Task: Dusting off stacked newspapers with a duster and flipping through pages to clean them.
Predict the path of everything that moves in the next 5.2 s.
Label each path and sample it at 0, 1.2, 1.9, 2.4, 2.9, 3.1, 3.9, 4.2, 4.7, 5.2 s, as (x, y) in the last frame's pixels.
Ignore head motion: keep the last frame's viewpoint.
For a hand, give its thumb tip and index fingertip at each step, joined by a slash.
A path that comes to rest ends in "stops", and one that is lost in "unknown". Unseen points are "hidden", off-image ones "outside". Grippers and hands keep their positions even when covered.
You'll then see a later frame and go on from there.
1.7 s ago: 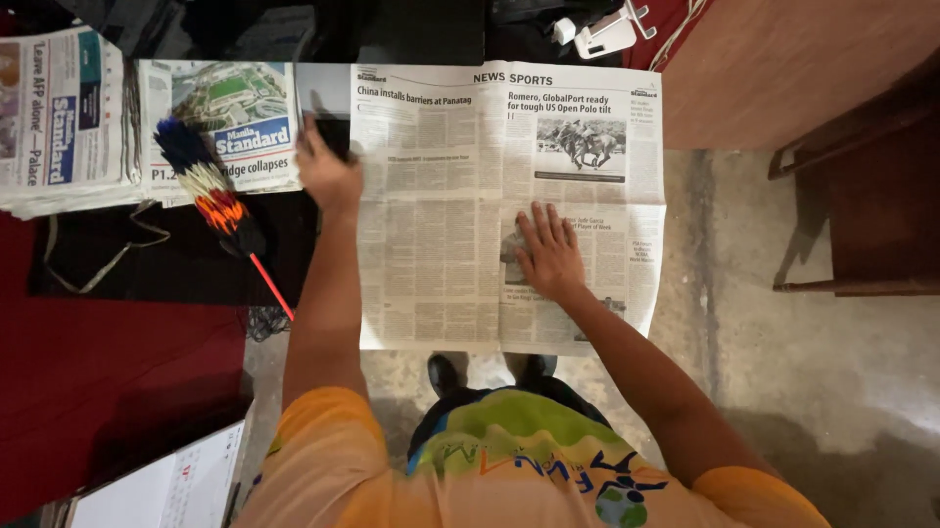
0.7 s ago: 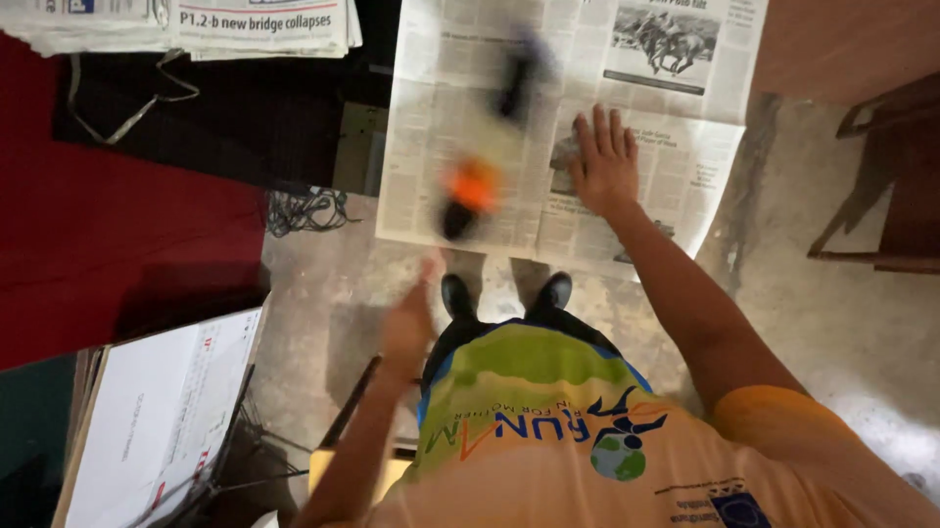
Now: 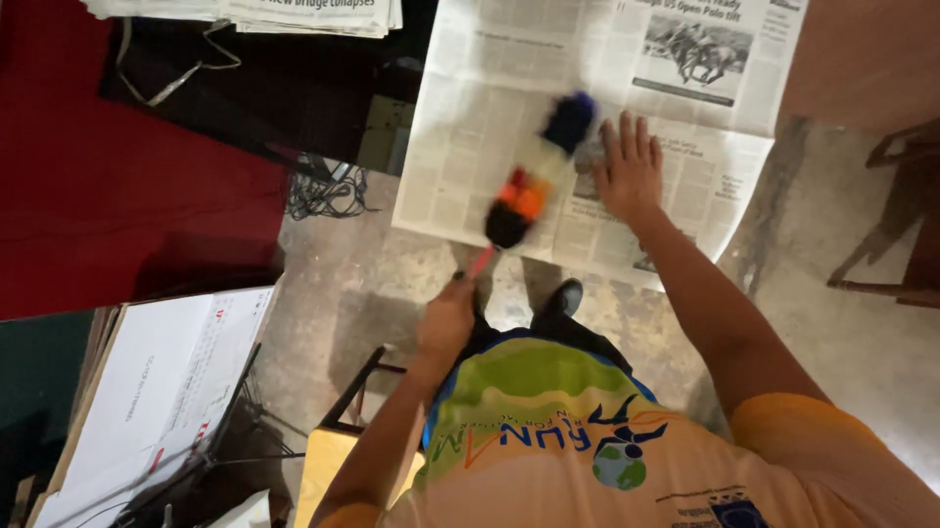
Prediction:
multicolored duster with red handle: (521, 197) (523, 129) (513, 124) (509, 102) (527, 84) (422, 74) (460, 66) (633, 144) (649, 127) (811, 200)
open newspaper with sports pages: (590, 106) (585, 127) (584, 153) (581, 152) (581, 152) (581, 152) (581, 152) (581, 152) (583, 152) (590, 161)
left hand: (463, 294)/(470, 270) (457, 221)/(466, 185) (458, 228)/(470, 187) (456, 208)/(457, 166) (479, 176)/(485, 147) (421, 170)/(419, 152) (431, 177)/(434, 154) (555, 241)/(561, 220) (421, 188)/(396, 183) (439, 190)/(430, 175)
right hand: (598, 163)/(608, 122) (587, 187)/(598, 149) (587, 234)/(598, 195) (583, 232)/(596, 193) (581, 238)/(594, 198) (581, 238)/(594, 199) (580, 238)/(592, 201) (584, 228)/(586, 212) (630, 214)/(618, 219) (746, 255)/(742, 268)

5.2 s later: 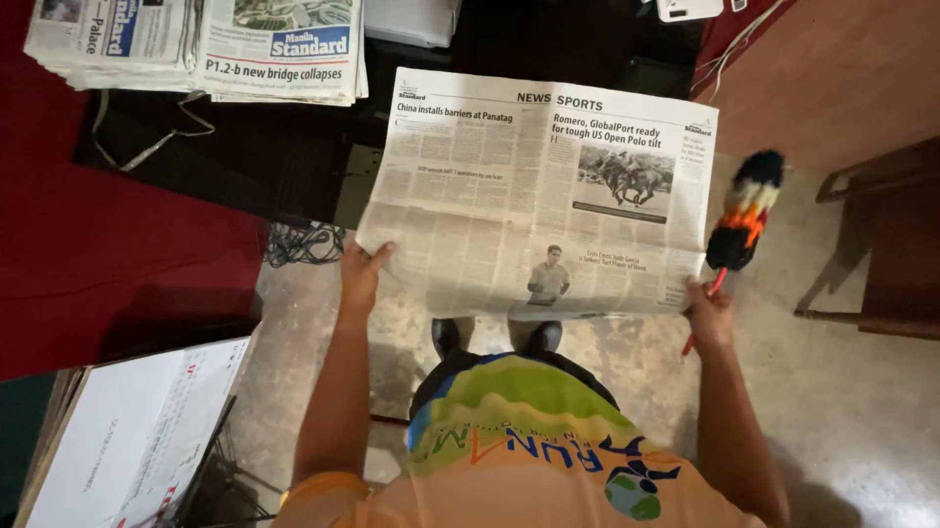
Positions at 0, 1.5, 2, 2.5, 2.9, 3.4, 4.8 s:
multicolored duster with red handle: (742, 224) (828, 173) (729, 105) (717, 100) (772, 115) (576, 267) (672, 208)
open newspaper with sports pages: (535, 202) (524, 156) (505, 148) (495, 140) (497, 129) (525, 141) (525, 141)
left hand: (391, 242)/(383, 228) (375, 196)/(370, 179) (361, 188)/(350, 174) (355, 180)/(338, 160) (491, 227)/(494, 191) (537, 226)/(537, 204) (536, 217)/(538, 180)
right hand: (692, 277)/(691, 290) (694, 234)/(719, 249) (659, 185)/(681, 190) (650, 184)/(664, 187) (690, 191)/(678, 199) (605, 341)/(602, 335) (664, 282)/(672, 266)

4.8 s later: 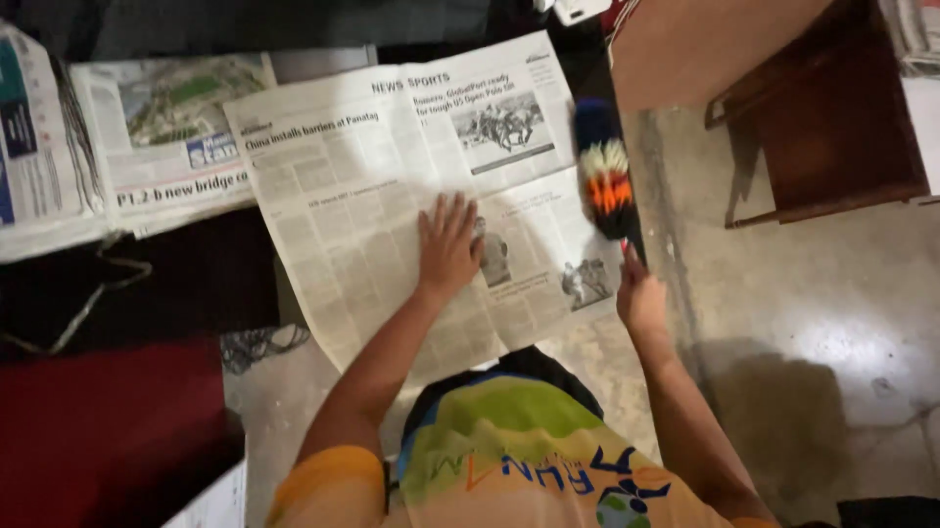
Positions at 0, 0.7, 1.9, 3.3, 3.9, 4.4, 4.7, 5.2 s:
multicolored duster with red handle: (609, 191) (488, 144) (524, 256) (599, 208) (634, 138) (638, 173) (622, 154) (595, 146)
open newspaper with sports pages: (433, 202) (433, 202) (433, 202) (433, 202) (433, 202) (433, 202) (433, 202) (392, 233)
left hand: (481, 241)/(472, 204) (472, 247)/(463, 207) (482, 240)/(469, 208) (482, 206)/(467, 169) (469, 220)/(454, 183) (568, 328)/(575, 299) (568, 328)/(583, 305) (566, 314)/(573, 291)
right hand: (624, 266)/(627, 247) (541, 200)/(537, 196) (586, 314)/(580, 295) (636, 277)/(630, 269) (650, 221)/(646, 214) (618, 245)/(624, 258) (594, 244)/(610, 249) (579, 242)/(591, 242)

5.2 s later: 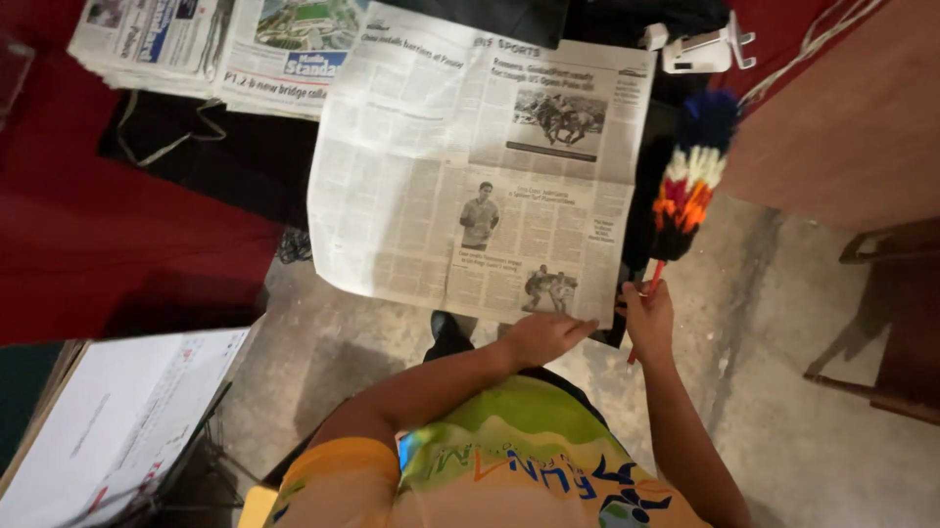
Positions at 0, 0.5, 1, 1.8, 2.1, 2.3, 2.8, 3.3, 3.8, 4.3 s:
multicolored duster with red handle: (681, 205) (682, 218) (731, 224) (757, 293) (766, 294) (764, 289) (752, 287) (774, 311) (776, 305) (789, 327)
open newspaper with sports pages: (473, 167) (480, 166) (502, 171) (526, 184) (531, 188) (537, 186) (522, 186) (534, 195) (537, 191) (556, 196)
left hand: (580, 339)/(597, 323) (561, 309)/(562, 289) (447, 213)/(445, 215) (482, 217)/(501, 196) (452, 211)/(463, 194) (412, 222)/(410, 198) (353, 271)/(329, 248) (380, 244)/(379, 229) (366, 250)/(351, 234) (389, 231)/(377, 240)
right hand: (625, 285)/(636, 291) (622, 286)/(633, 295) (632, 289)/(651, 294) (648, 330)/(667, 337) (647, 331)/(666, 338) (647, 326)/(664, 333) (647, 329)/(664, 333) (653, 339)/(672, 342) (663, 331)/(678, 338) (679, 348)/(693, 355)

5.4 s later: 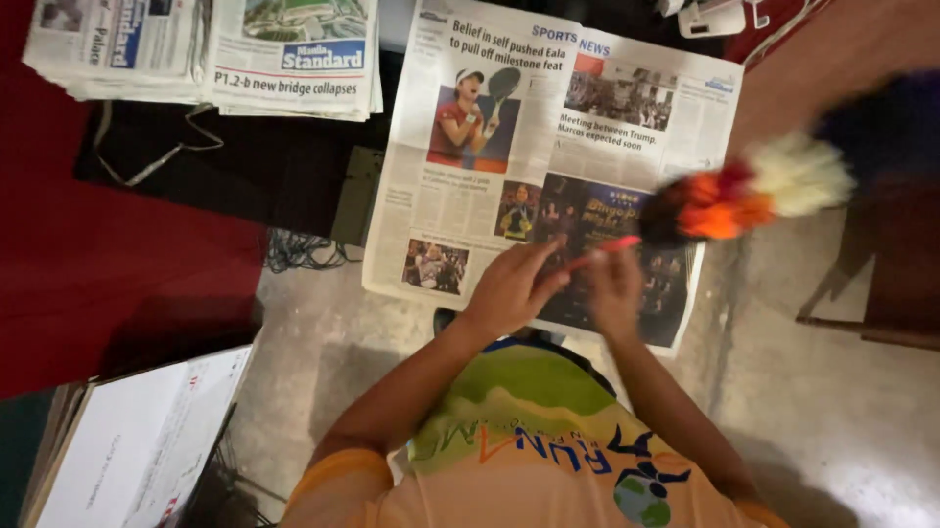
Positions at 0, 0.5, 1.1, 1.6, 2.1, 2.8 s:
multicolored duster with red handle: (717, 205) (507, 263) (478, 266) (459, 261) (448, 284) (371, 177)
left hand: (564, 280)/(560, 238) (429, 345)/(435, 323) (414, 361)/(418, 331) (403, 352)/(406, 326) (400, 372)/(401, 365) (367, 291)/(357, 259)
right hand: (598, 256)/(594, 257) (577, 220)/(586, 182) (575, 210)/(585, 177) (572, 200)/(582, 169) stops

